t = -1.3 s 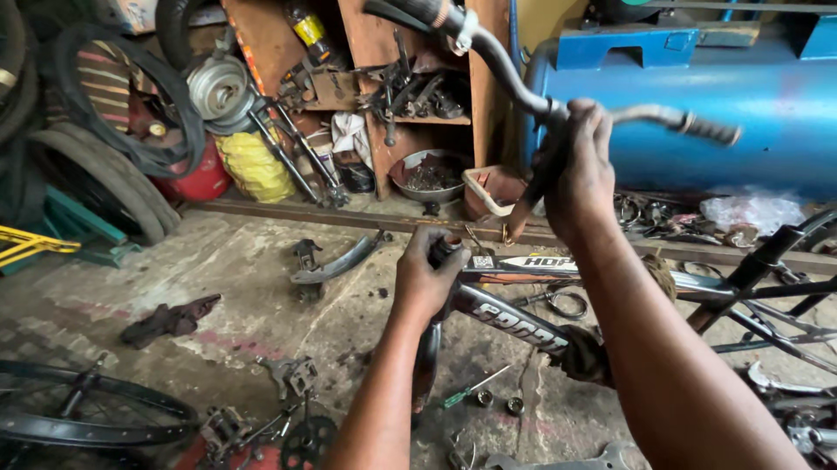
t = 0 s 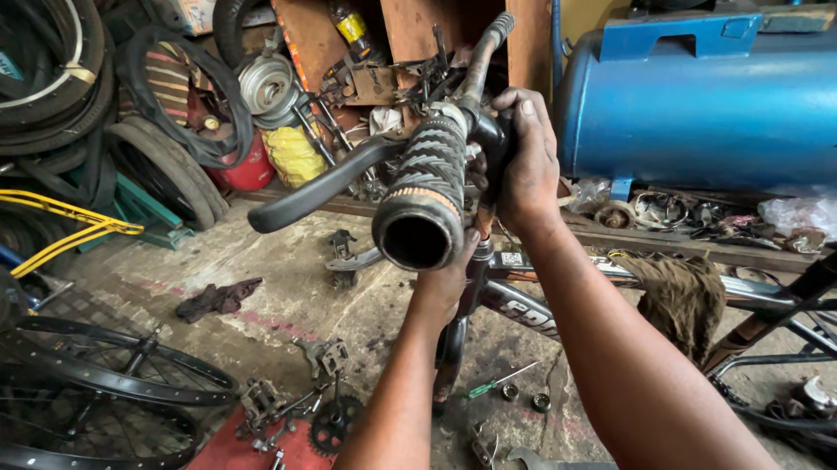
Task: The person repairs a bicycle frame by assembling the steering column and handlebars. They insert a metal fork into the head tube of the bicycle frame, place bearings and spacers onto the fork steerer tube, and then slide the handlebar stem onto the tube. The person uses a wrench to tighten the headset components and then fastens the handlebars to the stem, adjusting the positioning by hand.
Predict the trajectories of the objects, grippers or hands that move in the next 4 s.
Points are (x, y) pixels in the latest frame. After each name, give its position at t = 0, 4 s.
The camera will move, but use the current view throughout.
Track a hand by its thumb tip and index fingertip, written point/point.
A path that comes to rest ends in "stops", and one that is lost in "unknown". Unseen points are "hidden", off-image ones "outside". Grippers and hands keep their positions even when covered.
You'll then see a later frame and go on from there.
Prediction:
black Hopper bicycle frame: (602, 287) (636, 291)
left hand: (477, 235)/(476, 222) (516, 232)/(498, 233)
right hand: (526, 100)/(503, 108) outside

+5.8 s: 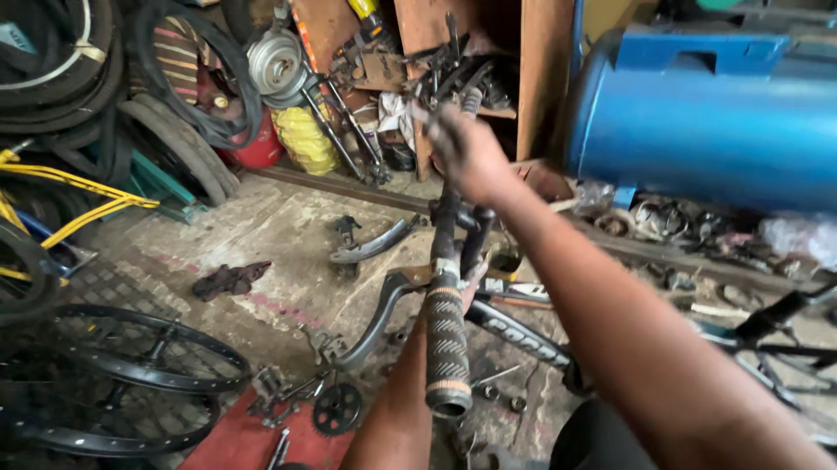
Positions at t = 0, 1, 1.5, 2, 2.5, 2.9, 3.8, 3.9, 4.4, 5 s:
handlebar with stem and black grips: (449, 209) (448, 217) (455, 219) (459, 225) (451, 217) (455, 213) (467, 197) (468, 201) (469, 205) (468, 222)
black Hopper bicycle frame: (543, 307) (569, 322) (546, 317) (555, 318) (568, 319) (573, 316) (589, 299) (596, 300) (595, 290) (569, 317)
L-shaped Allen key: (421, 112) (461, 89) (457, 73) (446, 126) (449, 151) (432, 174) (502, 181) (506, 183) (496, 183) hidden
left hand: (483, 267)/(472, 253) (489, 262)/(478, 250) (489, 263)/(478, 253) (487, 266)/(477, 257) (492, 271)/(484, 263) (490, 270)/(485, 263) (487, 272)/(482, 262) (491, 265)/(484, 255) (501, 252)/(489, 240) (489, 288)/(473, 273)
right hand: (431, 133)/(435, 133) (477, 117)/(479, 129) (466, 139)/(468, 137) (457, 147)/(458, 146) (471, 170)/(460, 175) (470, 189)/(450, 197) (487, 153)/(482, 149) (512, 165)/(530, 162) (525, 221)/(512, 198) (443, 165)/(437, 115)

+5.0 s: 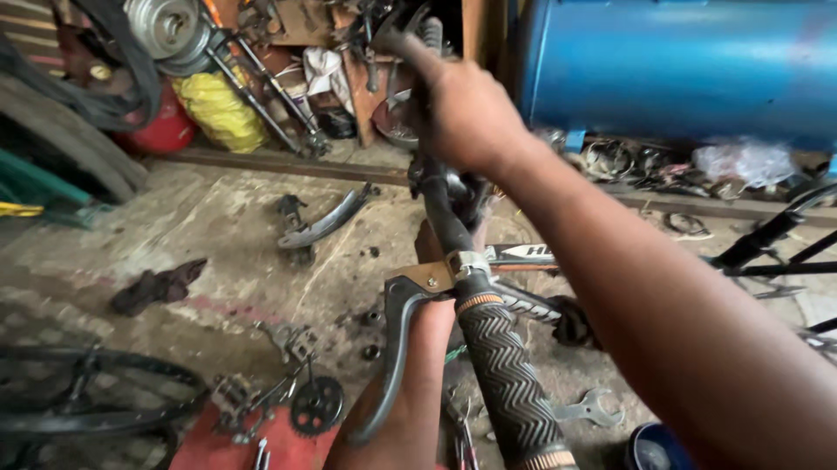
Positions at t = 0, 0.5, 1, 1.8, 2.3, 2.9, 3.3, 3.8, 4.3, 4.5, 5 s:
handlebar with stem and black grips: (434, 180) (413, 290) (426, 404) (408, 368) (397, 364) (374, 413) (332, 429) outside outside outside outside
black Hopper bicycle frame: (539, 268) (555, 330) (603, 432) (550, 404) (554, 398) (528, 395) (484, 383) (507, 422) outside outside outside
black bicycle fork: hidden (391, 378) outside (412, 392) (417, 435) (407, 461) (399, 469) outside outside outside outside
L-shaped Allen key: hidden hidden (399, 285) (348, 289) (400, 309) (349, 327) (312, 353) (457, 452) outside outside outside
left hand: (454, 252)/(434, 238) (480, 301)/(459, 284) (470, 382)/(459, 344) (437, 350)/(465, 348) (447, 377)/(481, 376) (440, 397)/(479, 398) (419, 416)/(460, 411) (467, 458)/(516, 459) outside/(284, 437) outside/(361, 361) outside/(411, 410)
right hand: (397, 115)/(383, 50) (382, 196)/(339, 144) (435, 402)/(420, 317) (396, 420)/(396, 327) (373, 431)/(427, 390) (333, 465)/(378, 432) outside/(368, 460) outside outside outside outside

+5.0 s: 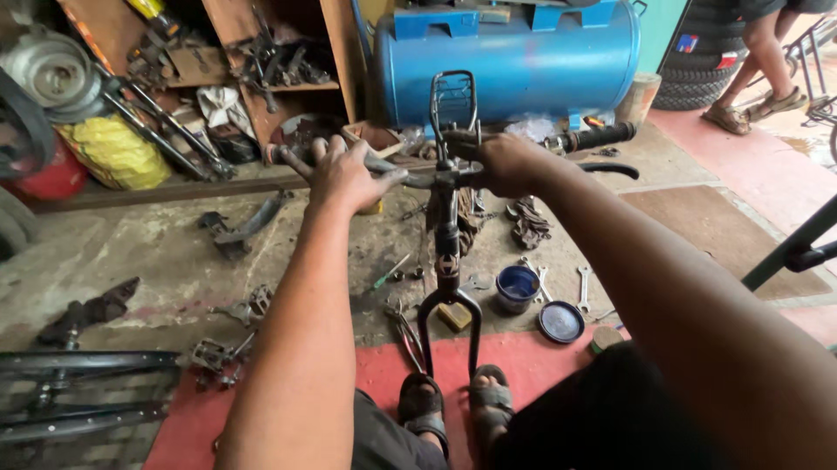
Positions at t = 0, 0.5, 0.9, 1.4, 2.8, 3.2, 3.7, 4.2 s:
handlebar with stem and black grips: (446, 179) (444, 176) (444, 179) (442, 179) (446, 183) (445, 183) (425, 183) (391, 184)
black Hopper bicycle frame: (447, 219) (446, 218) (445, 217) (442, 209) (446, 215) (449, 211) (438, 209) (428, 196)
black bicycle fork: (449, 309) (448, 309) (447, 304) (442, 292) (447, 301) (452, 298) (439, 304) (437, 289)
L-shaped Allen key: (477, 133) (481, 127) (416, 147) (436, 148) (457, 144) (475, 125) (497, 101) hidden
left hand: (406, 179)/(371, 159) (407, 176)/(372, 153) (405, 182)/(370, 155) (405, 185)/(372, 152) (406, 191)/(370, 161) (409, 194)/(373, 155) (442, 217)/(402, 201) (418, 188)/(407, 199)
right hand: (459, 183)/(462, 154) (459, 176)/(451, 136) (432, 161)/(421, 136) (405, 134)/(392, 129) (476, 144)/(497, 154) (507, 93)/(528, 112) (525, 119)/(535, 130) (583, 103)/(562, 115)

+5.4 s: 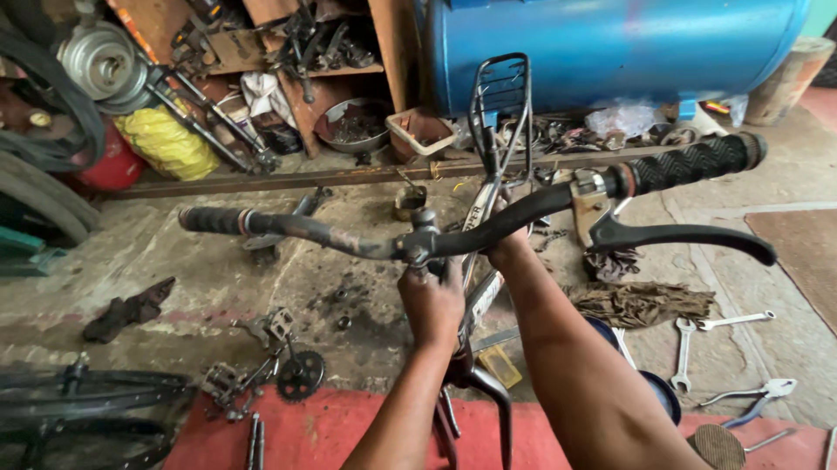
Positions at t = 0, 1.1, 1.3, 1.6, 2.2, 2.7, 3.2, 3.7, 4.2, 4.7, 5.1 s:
handlebar with stem and black grips: (418, 245) (313, 180) (317, 187) (320, 184) (311, 207) (295, 207) (320, 224) (287, 219) (263, 195) (279, 190) (285, 185)
black Hopper bicycle frame: (487, 215) (514, 220) (511, 223) (514, 220) (522, 232) (522, 282) (565, 301) (543, 268) (467, 252) (428, 229) (423, 221)
black bicycle fork: (471, 389) (377, 296) (372, 297) hidden hidden hidden (238, 312) stops
L-shaped Allen key: hidden (526, 184) (529, 188) (525, 186) (525, 196) (432, 139) (451, 195) (441, 173) hidden hidden hidden
left hand: (453, 252)/(439, 248) (376, 206)/(363, 200) (376, 213)/(365, 204) (284, 203)/(286, 198) (392, 374)/(360, 368) (374, 344)/(361, 337) (393, 355)/(381, 349) (370, 365)/(360, 351) (349, 344)/(322, 335) (361, 366)/(342, 354) (357, 353)/(344, 355)
right hand: (502, 205)/(500, 197) (501, 195)/(490, 186) (498, 204)/(488, 196) (496, 204)/(489, 193) (512, 215)/(511, 221) (440, 164)/(446, 167) (449, 214)/(451, 199) (449, 193)/(454, 176) (380, 253)/(376, 262) (348, 289)/(343, 294) (345, 299)/(339, 303)

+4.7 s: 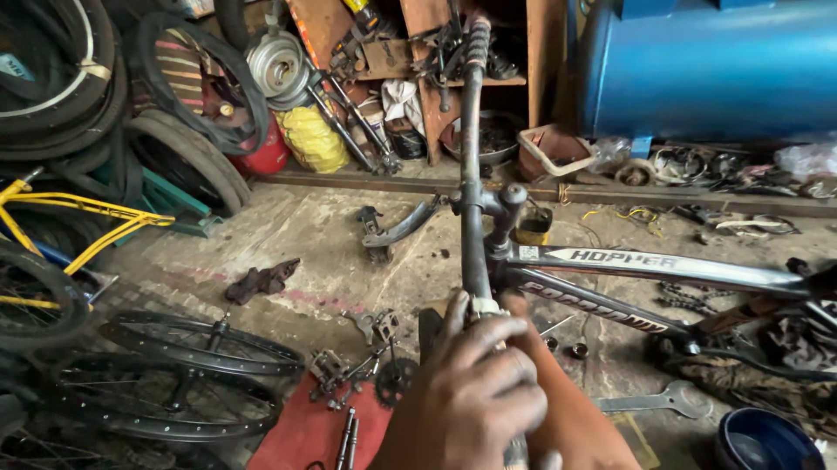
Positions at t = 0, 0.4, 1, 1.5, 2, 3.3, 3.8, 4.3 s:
handlebar with stem and black grips: (471, 200) (472, 194) (475, 203) (445, 207) (438, 225) (434, 223) (429, 229) (439, 238)
black Hopper bicycle frame: (667, 281) (652, 266) (686, 299) (699, 330) (674, 342) (664, 342) (640, 357) (577, 326)
L-shaped Allen key: hidden hidden hidden (537, 195) (520, 188) (521, 180) (516, 188) hidden
left hand: (545, 440)/(518, 415) (534, 416)/(517, 414) (525, 428)/(513, 406) (530, 446)/(516, 415) outside/(523, 429) outside/(522, 442) outside/(518, 439) outside
right hand: (472, 308)/(464, 312) (465, 317)/(458, 320) (503, 330)/(495, 333) (584, 204)/(576, 196) (535, 162)/(554, 166) (555, 157)/(561, 176) (547, 248)/(545, 196) (440, 188)/(430, 188)

